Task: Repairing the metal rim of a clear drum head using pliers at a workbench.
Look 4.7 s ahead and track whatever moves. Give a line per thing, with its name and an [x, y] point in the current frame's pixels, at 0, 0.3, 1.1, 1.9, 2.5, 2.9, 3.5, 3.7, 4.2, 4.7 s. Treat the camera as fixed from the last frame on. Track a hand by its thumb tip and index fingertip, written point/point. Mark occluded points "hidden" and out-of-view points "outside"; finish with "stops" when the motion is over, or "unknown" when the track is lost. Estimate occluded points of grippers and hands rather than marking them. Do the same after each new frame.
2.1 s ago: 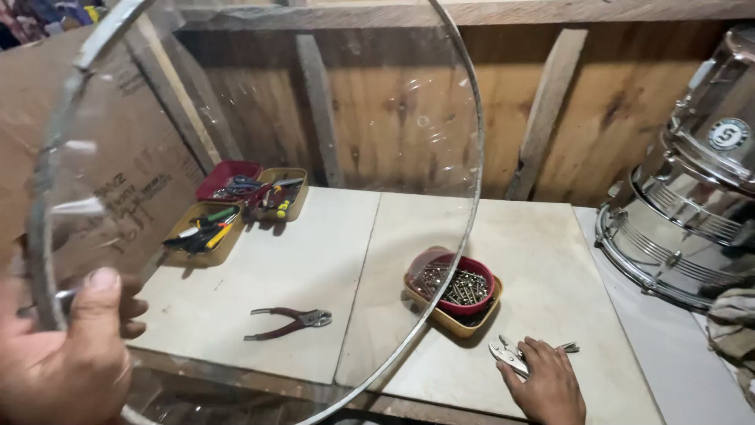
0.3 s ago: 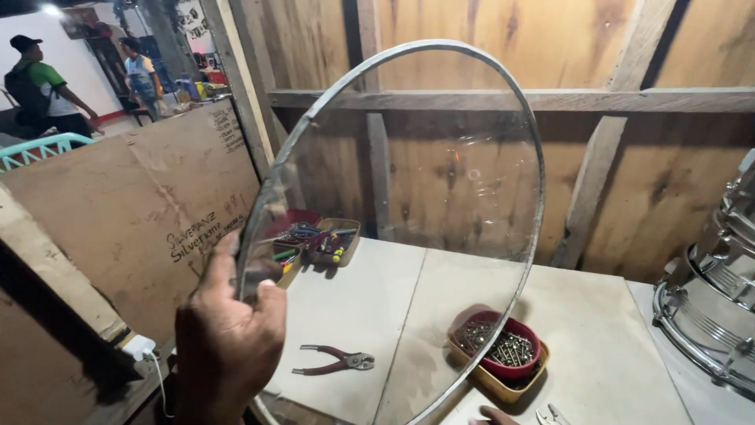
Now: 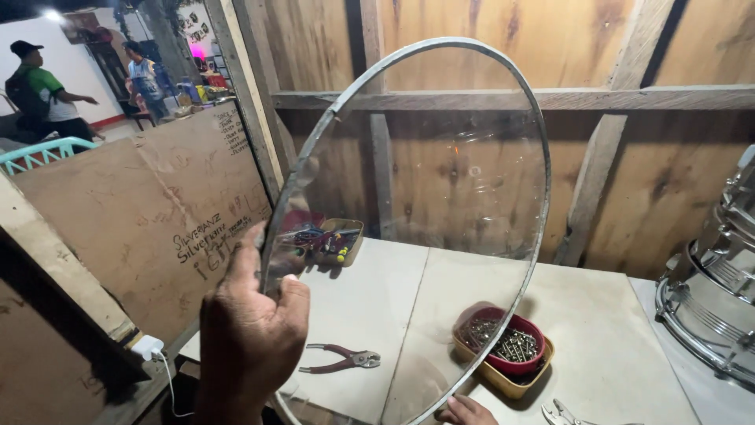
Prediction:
clear drum head with metal rim: [403, 242] [428, 237] [379, 220] [366, 218] [369, 218] [377, 215] [379, 210] [379, 209] [387, 207] [390, 206]
silver locking pliers: [564, 416] [564, 416] [564, 416] [577, 413] [537, 394] [484, 367] [474, 356] [477, 364] [476, 364] [470, 357]
left hand: [284, 280]/[267, 221] [329, 294]/[300, 209] [303, 346]/[287, 319] [296, 313]/[285, 299] [293, 298]/[287, 296] [293, 282]/[287, 272] [302, 249]/[300, 241] [303, 242]/[302, 243] [308, 245]/[304, 241] [312, 243]/[309, 238]
right hand: [449, 397]/[450, 397] [446, 392]/[452, 401] [449, 401]/[443, 404] outside/[587, 423] outside [501, 419]/[506, 420] [495, 417]/[502, 418] [494, 423]/[503, 421] [483, 413]/[492, 423] [476, 423]/[489, 423]

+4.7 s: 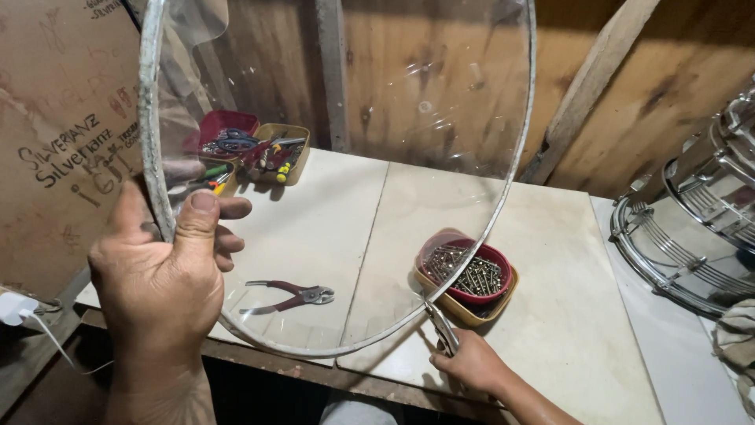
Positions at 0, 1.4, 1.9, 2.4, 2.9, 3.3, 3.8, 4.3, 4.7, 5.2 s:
clear drum head with metal rim: [337, 120] [319, 130] [318, 129] [324, 126] [333, 119] [316, 131] [304, 142] [308, 140] [314, 142] [348, 122]
left hand: [201, 186]/[197, 176] [171, 186]/[170, 190] [170, 182]/[170, 182] [172, 183]/[170, 189] [175, 188]/[172, 194] [159, 197]/[159, 197] [143, 193]/[146, 186] [150, 189]/[144, 190] [150, 192]/[143, 190] [213, 294]/[175, 243]
right hand: [433, 358]/[446, 356] [442, 348]/[455, 361] [442, 349]/[454, 362] [441, 348]/[453, 355] [434, 351]/[449, 358] [452, 346]/[465, 356] [442, 352]/[459, 364] [441, 350]/[454, 366] [440, 361]/[452, 363] [443, 358]/[452, 361]

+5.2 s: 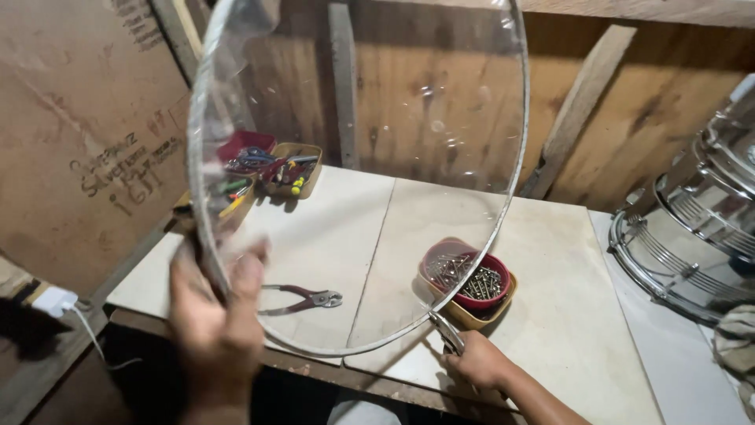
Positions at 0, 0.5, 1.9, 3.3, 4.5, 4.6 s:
clear drum head with metal rim: [359, 130] [354, 141] [342, 146] [367, 132] [392, 123] [399, 120]
left hand: [250, 262]/[219, 224] [256, 261]/[255, 255] [240, 258]/[237, 254] [265, 205]/[263, 205] [288, 209]/[275, 194] [305, 250]/[285, 212]
right hand: [446, 359]/[454, 361] [447, 351]/[456, 365] [446, 367]/[448, 370] [449, 340]/[460, 347] [444, 356]/[455, 359] [443, 355]/[453, 361]

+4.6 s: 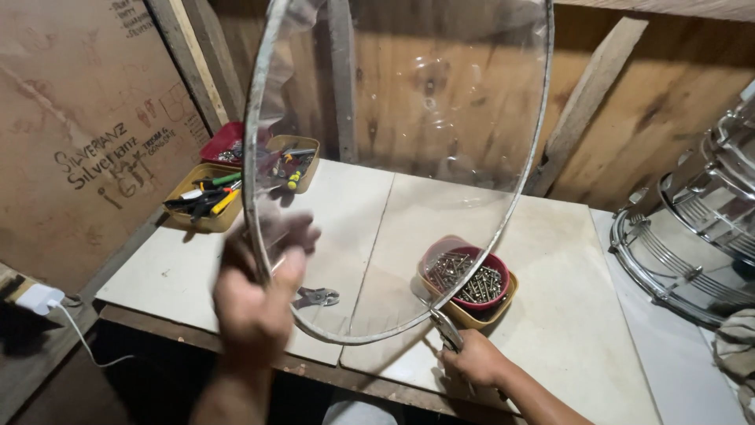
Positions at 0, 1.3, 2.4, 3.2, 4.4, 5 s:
clear drum head with metal rim: [398, 113] [382, 126] [358, 132] [382, 129] [396, 125] [383, 125]
left hand: [298, 254]/[275, 213] [298, 266]/[267, 232] [267, 238]/[266, 238] [288, 232]/[288, 229] [291, 239]/[299, 237] [284, 232]/[286, 229]

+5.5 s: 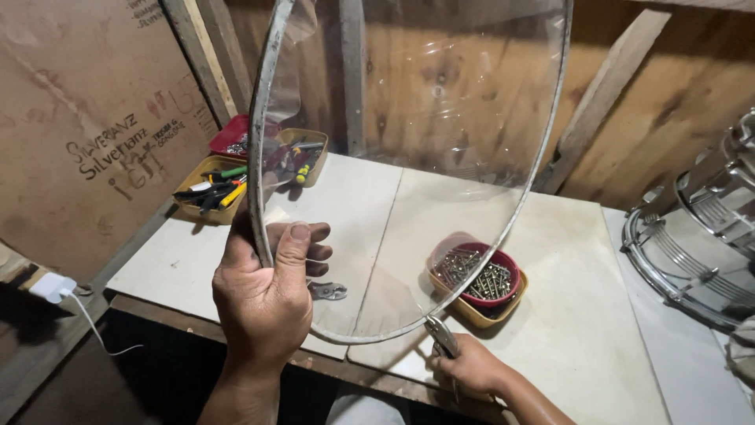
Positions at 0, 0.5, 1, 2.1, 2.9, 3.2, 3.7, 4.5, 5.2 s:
clear drum head with metal rim: [408, 118] [419, 119] [410, 117] [440, 113] [398, 121] [407, 124] [410, 115] [403, 118] [398, 120]
silver locking pliers: [446, 342] [444, 344] [462, 339] [443, 340] [461, 339] [451, 341] [442, 339] [447, 338] [451, 341]
left hand: [297, 227]/[297, 225] [305, 237]/[309, 233] [304, 226]/[306, 225] [315, 233]/[305, 207] [299, 253]/[293, 241] [299, 250]/[293, 235] [301, 246]/[295, 231] [302, 244]/[296, 232] [294, 240]/[289, 228]
right hand: [434, 363]/[435, 361] [432, 362]/[436, 369] [449, 346]/[451, 363] [433, 362]/[437, 365] [449, 348]/[451, 362] [441, 349]/[448, 366] [431, 346]/[445, 358] [435, 347]/[442, 364] [441, 347]/[456, 358]

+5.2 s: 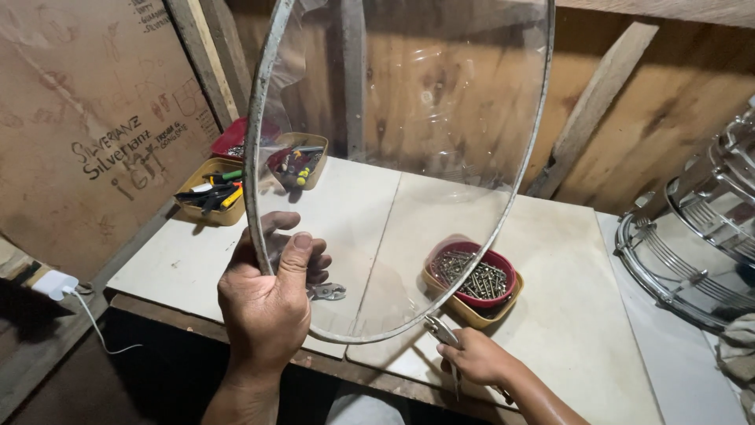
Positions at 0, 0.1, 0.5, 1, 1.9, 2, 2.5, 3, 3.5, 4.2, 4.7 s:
silver locking pliers: [448, 340] [448, 340] [444, 338] [441, 339] [439, 338] [441, 339] [441, 342] [440, 357] [459, 343] [453, 340] [452, 338]
right hand: [438, 346]/[454, 357] [437, 345]/[454, 356] [432, 345]/[445, 353] [431, 348]/[441, 358] [439, 340]/[448, 355] [436, 341]/[447, 354] [445, 341]/[438, 347] [435, 367]/[437, 378] [462, 358]/[450, 350] [455, 360]/[453, 348] [447, 352]/[441, 347]

